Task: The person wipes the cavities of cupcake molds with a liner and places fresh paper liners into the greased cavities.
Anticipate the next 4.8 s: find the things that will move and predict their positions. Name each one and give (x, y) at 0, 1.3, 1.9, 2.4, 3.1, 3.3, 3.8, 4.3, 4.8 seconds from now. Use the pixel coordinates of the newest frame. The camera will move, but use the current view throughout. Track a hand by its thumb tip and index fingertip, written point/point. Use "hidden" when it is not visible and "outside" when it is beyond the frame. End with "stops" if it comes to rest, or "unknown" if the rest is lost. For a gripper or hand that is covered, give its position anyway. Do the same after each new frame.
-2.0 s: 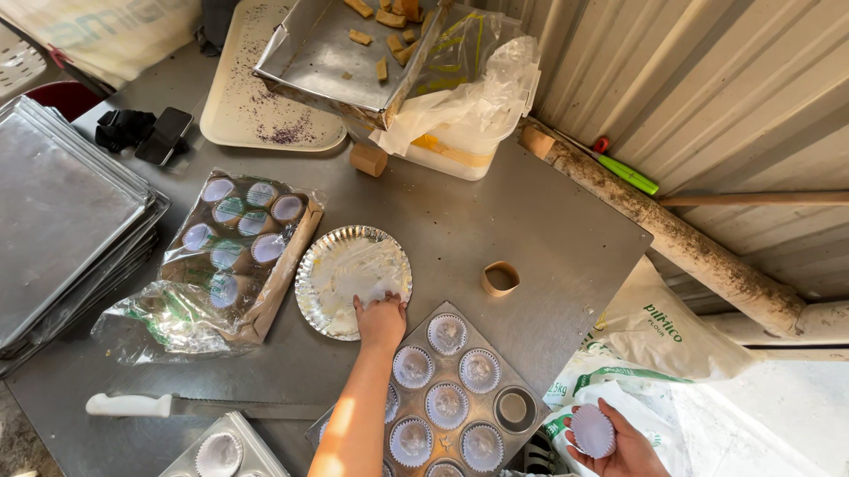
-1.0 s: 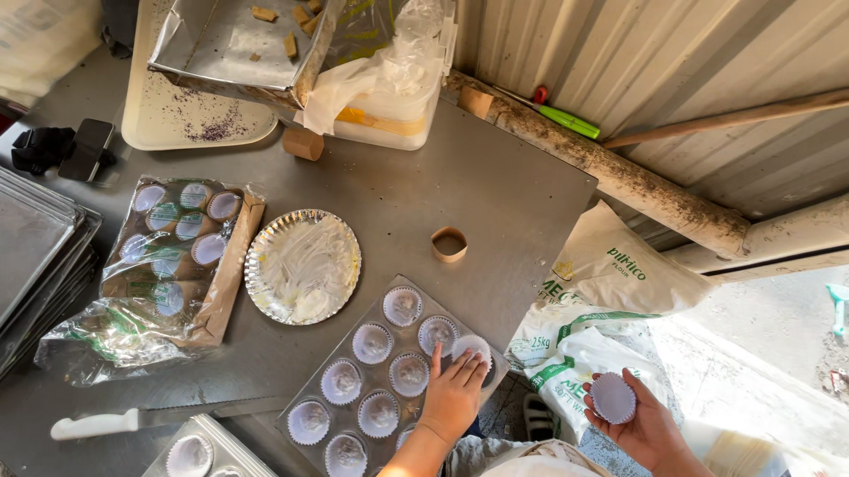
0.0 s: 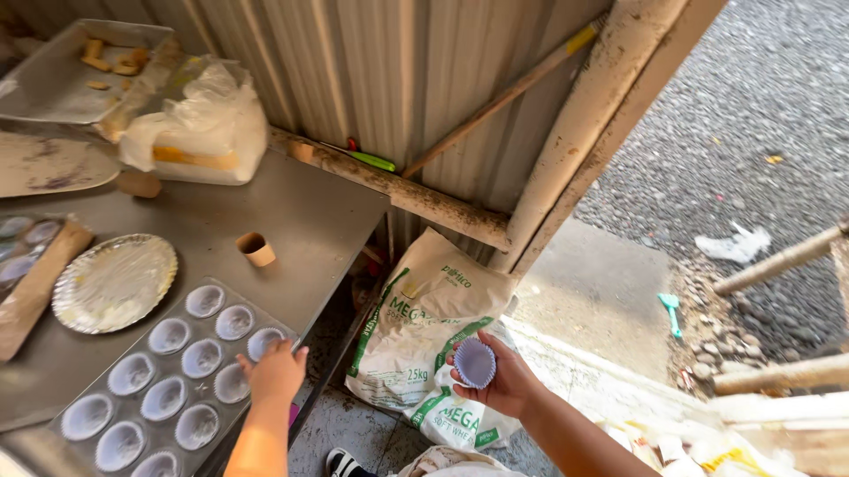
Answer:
stack of white paper liners: (474, 363) (180, 436) outside outside outside outside outside outside outside
twelve-cup metal muffin tin: (172, 391) (172, 391) (233, 366) (225, 365) (192, 366) (124, 380) outside outside outside
white paper liner: (267, 344) (262, 340) (262, 340) (275, 339) (251, 325) (187, 323) (26, 394) outside outside
left hand: (301, 348)/(287, 340) (192, 463)/(178, 455) outside/(158, 475) outside outside outside outside outside outside
right hand: (482, 330)/(457, 346) (235, 370)/(235, 395) (293, 314)/(298, 303) (296, 308)/(304, 302) (264, 275)/(270, 293) (204, 264)/(213, 277) outside outside outside

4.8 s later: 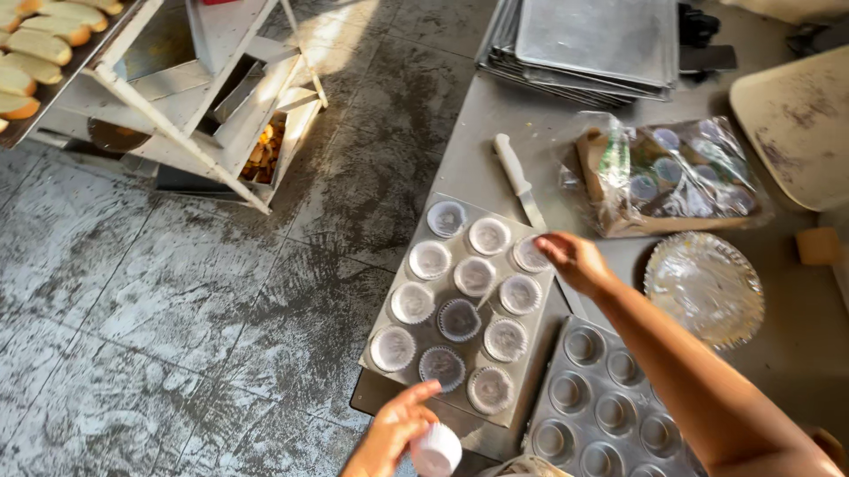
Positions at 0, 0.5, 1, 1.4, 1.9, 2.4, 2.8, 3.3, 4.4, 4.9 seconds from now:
stack of white paper liners: (435, 450) outside outside outside outside outside outside outside outside outside
white paper liner: hidden hidden hidden outside (657, 319) (646, 323) (643, 299) (591, 350) (573, 366) (573, 366)
left hand: (425, 428)/(434, 392) outside outside outside/(714, 471) (632, 336)/(634, 336) (628, 340)/(630, 328) (644, 304)/(638, 303) (575, 355)/(563, 354) outside outside
right hand: (538, 247)/(537, 243) (641, 457)/outside outside outside outside outside outside outside outside outside

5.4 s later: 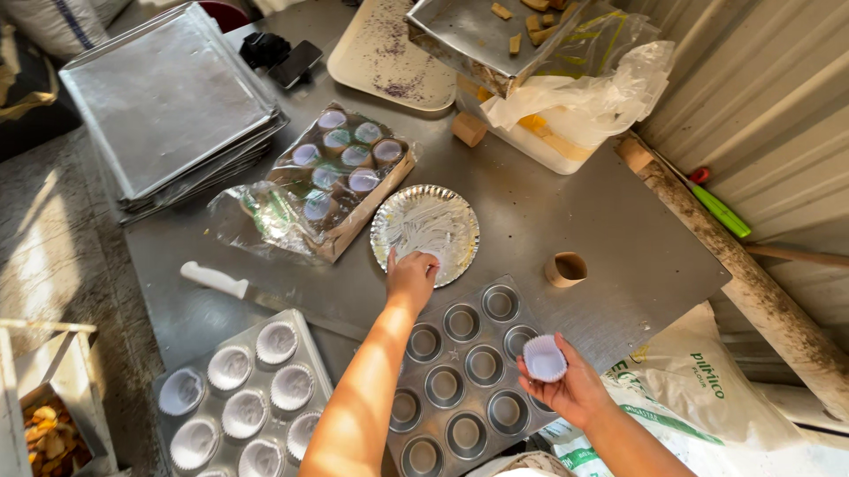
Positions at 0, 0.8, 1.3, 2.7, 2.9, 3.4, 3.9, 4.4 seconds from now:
stack of white paper liners: (544, 358) (570, 380) (584, 378) (596, 394) (599, 397) (539, 388) (526, 363) (572, 385)
white paper liner: (427, 254) (430, 255) (406, 291) (428, 342) stops
white paper liner: hidden hidden hidden hidden hidden hidden (505, 349) (449, 233)
left hand: (434, 268)/(436, 266) (435, 269)/(435, 269) (403, 303)/(403, 298) (376, 260)/(401, 274) (371, 251)/(385, 267) (538, 419)/(546, 404) (505, 370)/(502, 364) (459, 248)/(460, 247)
right hand: (560, 336)/(531, 349) (587, 359)/(555, 371) (597, 353)/(564, 368) (613, 373)/(578, 385) (617, 374)/(580, 385) (549, 356)/(523, 373) (538, 335)/(510, 349) (591, 364)/(561, 372)

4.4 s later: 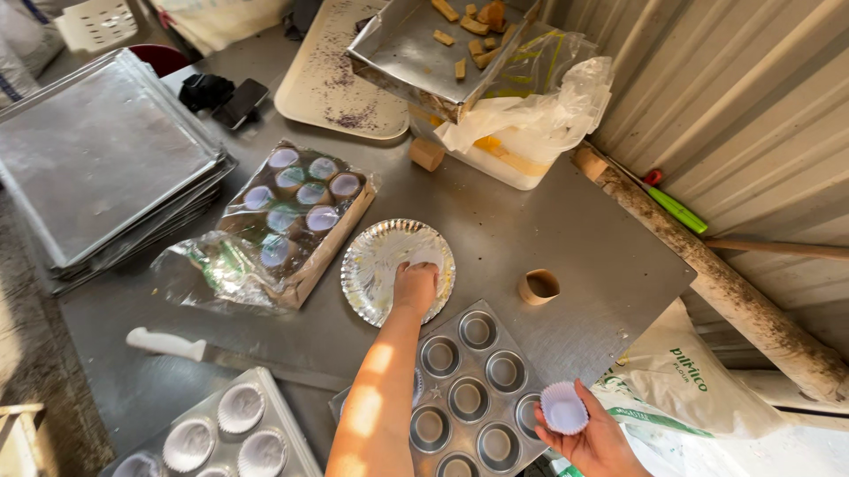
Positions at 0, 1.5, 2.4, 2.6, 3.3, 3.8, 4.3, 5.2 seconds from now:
stack of white paper liners: (564, 407) (583, 393) (563, 399) (561, 397) (576, 419) (584, 419) (602, 422) (584, 402)
white paper liner: (422, 262) (445, 349) (439, 355) stops
white paper liner: hidden hidden hidden hidden (431, 281) (420, 279) (447, 298) (474, 328)
left hand: (435, 275)/(436, 275) (464, 367)/(451, 359) (564, 423)/(570, 424) (565, 424)/(563, 423) (439, 307)/(441, 292) (425, 301)/(425, 296) (440, 306)/(442, 300) (554, 400)/(550, 373)
right hand: (580, 384)/(551, 394) (589, 365)/(562, 385) (571, 371)/(551, 384) (568, 367)/(548, 382) (592, 396)/(562, 406) (600, 396)/(568, 407) (619, 398)/(586, 409) (600, 377)/(571, 394)

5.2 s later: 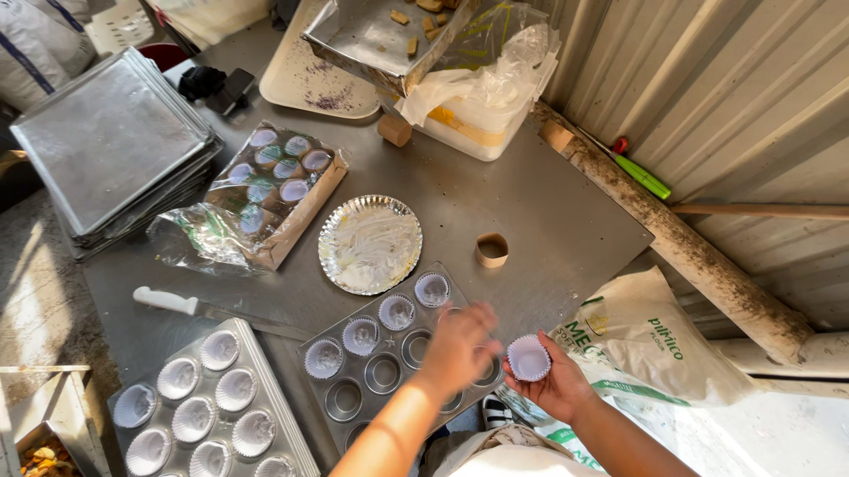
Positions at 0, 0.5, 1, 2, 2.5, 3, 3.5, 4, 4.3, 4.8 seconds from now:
stack of white paper liners: (528, 358) (505, 366) (509, 363) (556, 365) (534, 381) (560, 395) (521, 369) (484, 362) (472, 352) (482, 362)
white paper liner: hidden hidden (378, 265) (391, 253) (421, 327) (460, 328) stops
white paper liner: hidden hidden hidden hidden hidden hidden hidden hidden (383, 254) (412, 253)
left hand: (492, 352)/(490, 328) (497, 392)/(503, 388) (383, 277)/(384, 271) (395, 252)/(397, 253) (425, 345)/(429, 341) (475, 350)/(467, 339) (516, 397)/(522, 378) (475, 379)/(472, 378) (395, 265)/(396, 264) (419, 272)/(424, 265)
right hand: (543, 334)/(517, 351) (513, 338)/(498, 352) (520, 338)/(498, 356) (559, 332)/(533, 346) (540, 353)/(517, 374) (567, 366)/(543, 382) (528, 343)/(511, 359) (494, 337)/(478, 349) (483, 326)/(465, 341) (494, 337)/(474, 351)

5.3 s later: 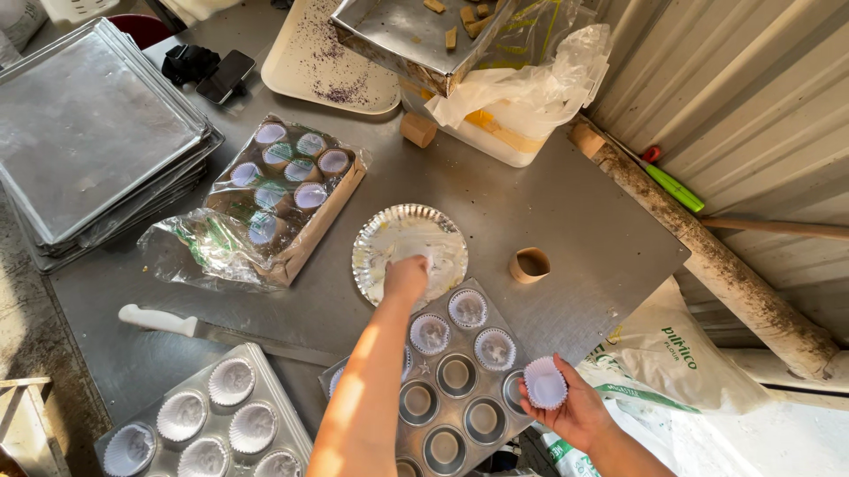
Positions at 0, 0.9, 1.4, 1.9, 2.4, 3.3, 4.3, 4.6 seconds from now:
stack of white paper liners: (545, 383) (550, 397) (533, 398) (538, 401) (535, 399) (534, 404) (551, 446) (526, 453)
white paper liner: (413, 257) (461, 368) stops
white paper liner: hidden hidden hidden hidden (398, 281) (402, 276) (427, 407) (441, 429)
left hand: (422, 270)/(426, 268) (470, 398)/(469, 377) (538, 436)/(551, 419) (537, 430)/(542, 428) (412, 291)/(413, 293) (411, 289)/(413, 286) (454, 427)/(431, 407) (501, 466)/(490, 431)
right hand: (559, 356)/(533, 370) (562, 369)/(535, 386) (542, 373)/(529, 389) (543, 369)/(526, 384) (543, 367)/(521, 385) (545, 374)/(521, 390) (560, 414)/(534, 433) (538, 421)/(510, 440)

